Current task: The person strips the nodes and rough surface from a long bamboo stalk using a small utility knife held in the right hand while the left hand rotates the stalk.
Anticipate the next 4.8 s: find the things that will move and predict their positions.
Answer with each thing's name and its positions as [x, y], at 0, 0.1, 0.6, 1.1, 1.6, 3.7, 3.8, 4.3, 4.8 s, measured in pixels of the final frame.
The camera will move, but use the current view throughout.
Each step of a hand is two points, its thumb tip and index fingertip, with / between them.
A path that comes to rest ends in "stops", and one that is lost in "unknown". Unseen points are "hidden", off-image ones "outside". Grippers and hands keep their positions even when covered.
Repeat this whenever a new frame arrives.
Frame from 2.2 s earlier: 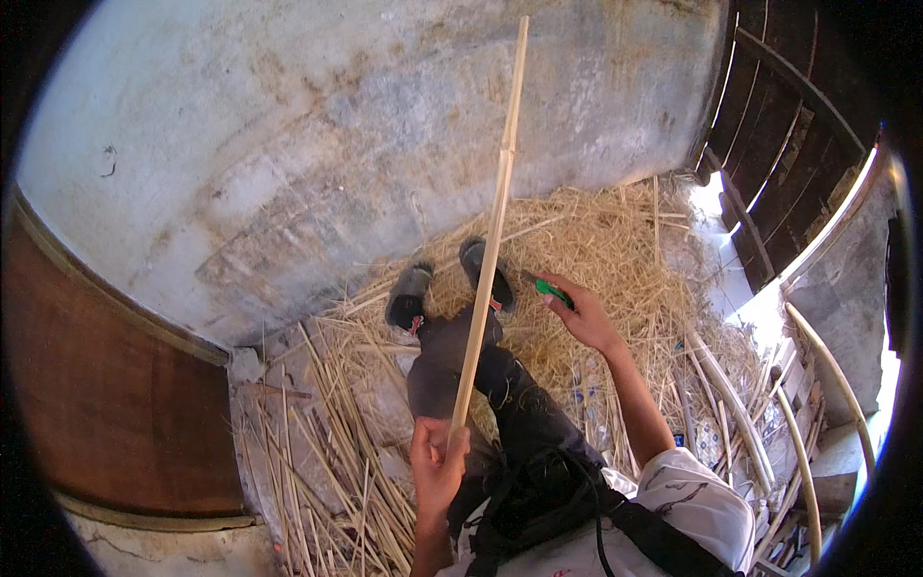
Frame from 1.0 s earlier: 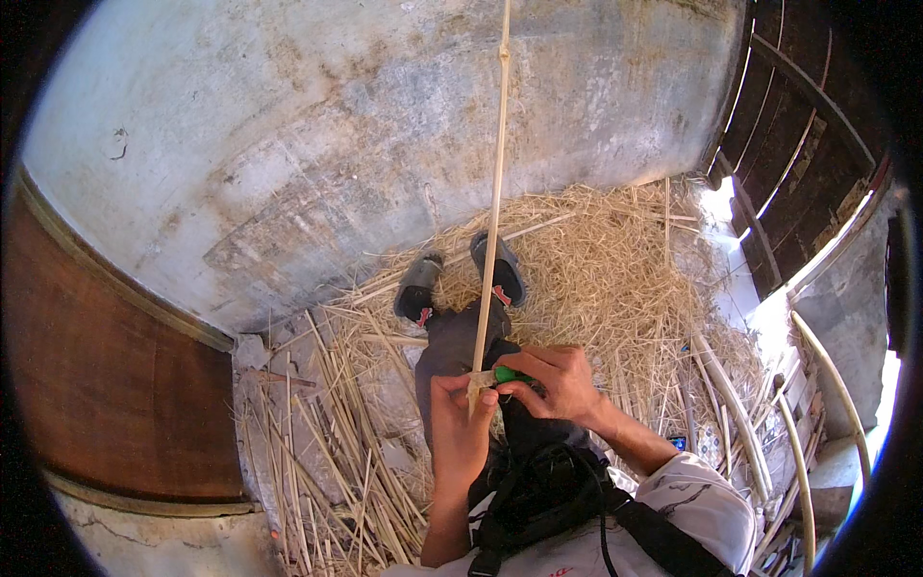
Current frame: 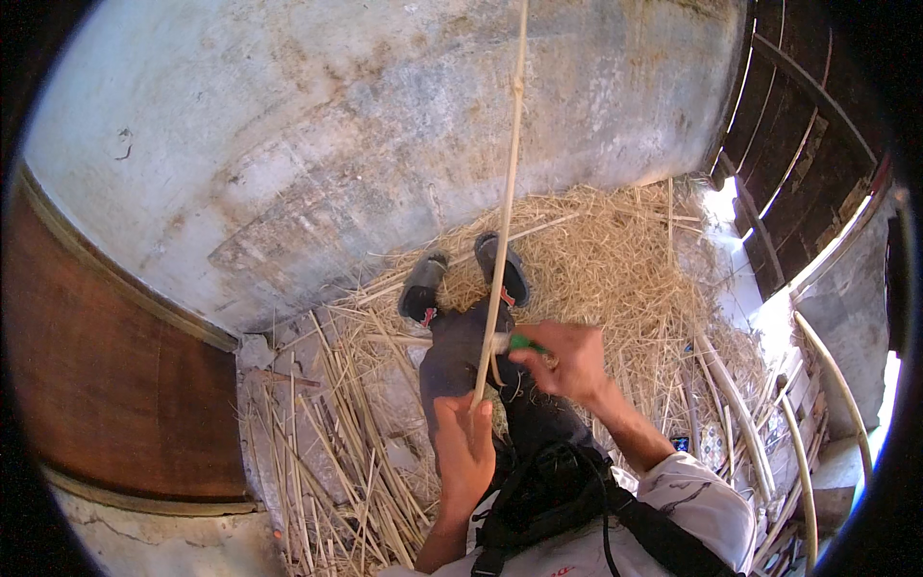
long bamboo strip: [511, 188] [513, 195] [514, 216] [517, 218] [519, 218] [512, 198] [518, 203] [525, 213] [530, 261]
green utility knife: [519, 342] [530, 315] [538, 277] [541, 294] [543, 298] [532, 318] [531, 324] [538, 321] [566, 274]
left hand: [483, 405]/[470, 405] [484, 410]/[472, 411] [474, 428]/[462, 421] [480, 428]/[479, 420] [482, 429]/[480, 421] [493, 360]/[509, 371] [493, 363]/[502, 374] [496, 390]/[496, 393] [494, 421]/[493, 420]
right hand: [511, 358]/[517, 333] [517, 335]/[524, 311] [530, 291]/[538, 273] [528, 308]/[537, 287] [530, 313]/[538, 291] [523, 333]/[530, 308] [521, 339]/[526, 311] [534, 329]/[541, 300] [553, 280]/[563, 262]

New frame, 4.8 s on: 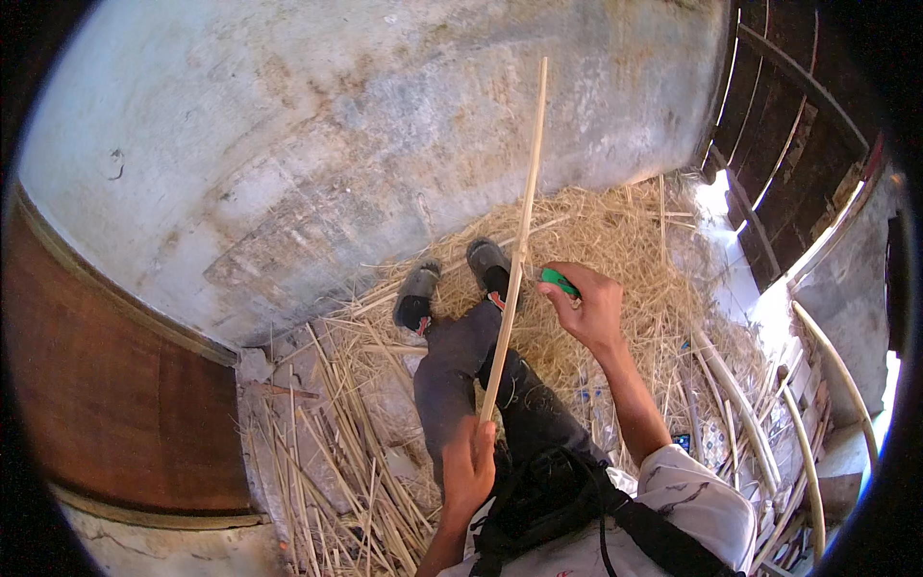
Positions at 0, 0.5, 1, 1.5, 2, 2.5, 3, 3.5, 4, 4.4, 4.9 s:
long bamboo strip: [518, 267] [516, 267] [528, 260] [461, 279] [506, 285] [494, 285] [444, 289] [513, 289] [508, 296] [511, 299] [515, 298]
green utility knife: [554, 278] [543, 277] [548, 307] [587, 301] [563, 287] [575, 285] [624, 261] [550, 301] [543, 314] [553, 316] [551, 323]
left hand: [488, 427]/[487, 426] [477, 428]/[482, 439] [478, 428]/[478, 434] [460, 426]/[462, 436] [474, 434]/[472, 445] [465, 435]/[465, 446] [446, 433]/[451, 443] [476, 433]/[484, 451] [488, 392]/[489, 378] [495, 394]/[501, 387] [487, 384]/[515, 389]
right hand: [541, 285]/[551, 267] [538, 288]/[535, 286] [536, 313]/[523, 317] [557, 306]/[547, 302] [528, 290]/[523, 277] [541, 287]/[539, 287] [600, 261]/[600, 243] [512, 313]/[509, 305] [504, 328]/[501, 319] [510, 333]/[505, 316] [505, 345]/[505, 325]

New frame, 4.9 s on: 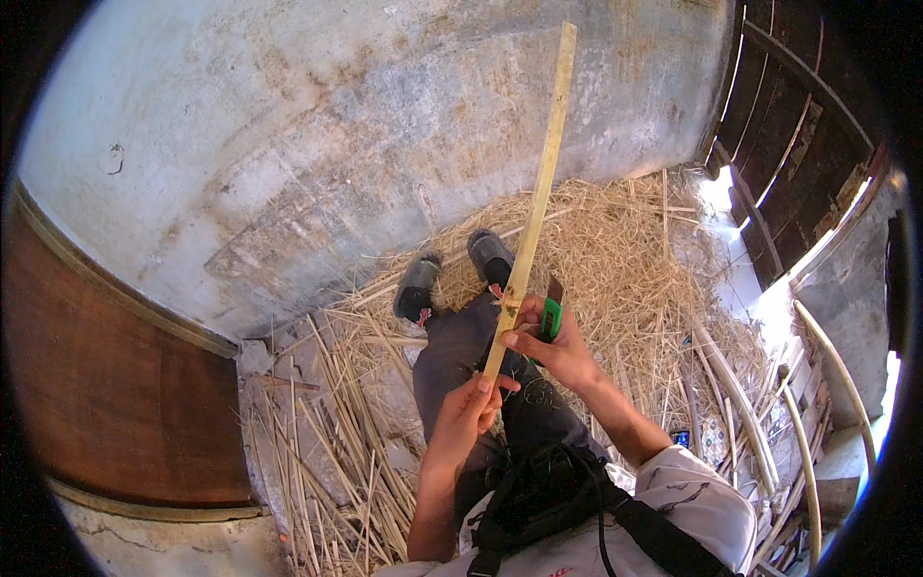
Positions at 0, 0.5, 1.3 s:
green utility knife: [551, 317] [564, 320] [528, 338]
left hand: [485, 378]/[513, 383] [486, 388]/[522, 392] [485, 390]/[486, 378]
right hand: [504, 338]/[504, 318] [517, 340]/[516, 319] [516, 355]/[522, 330]

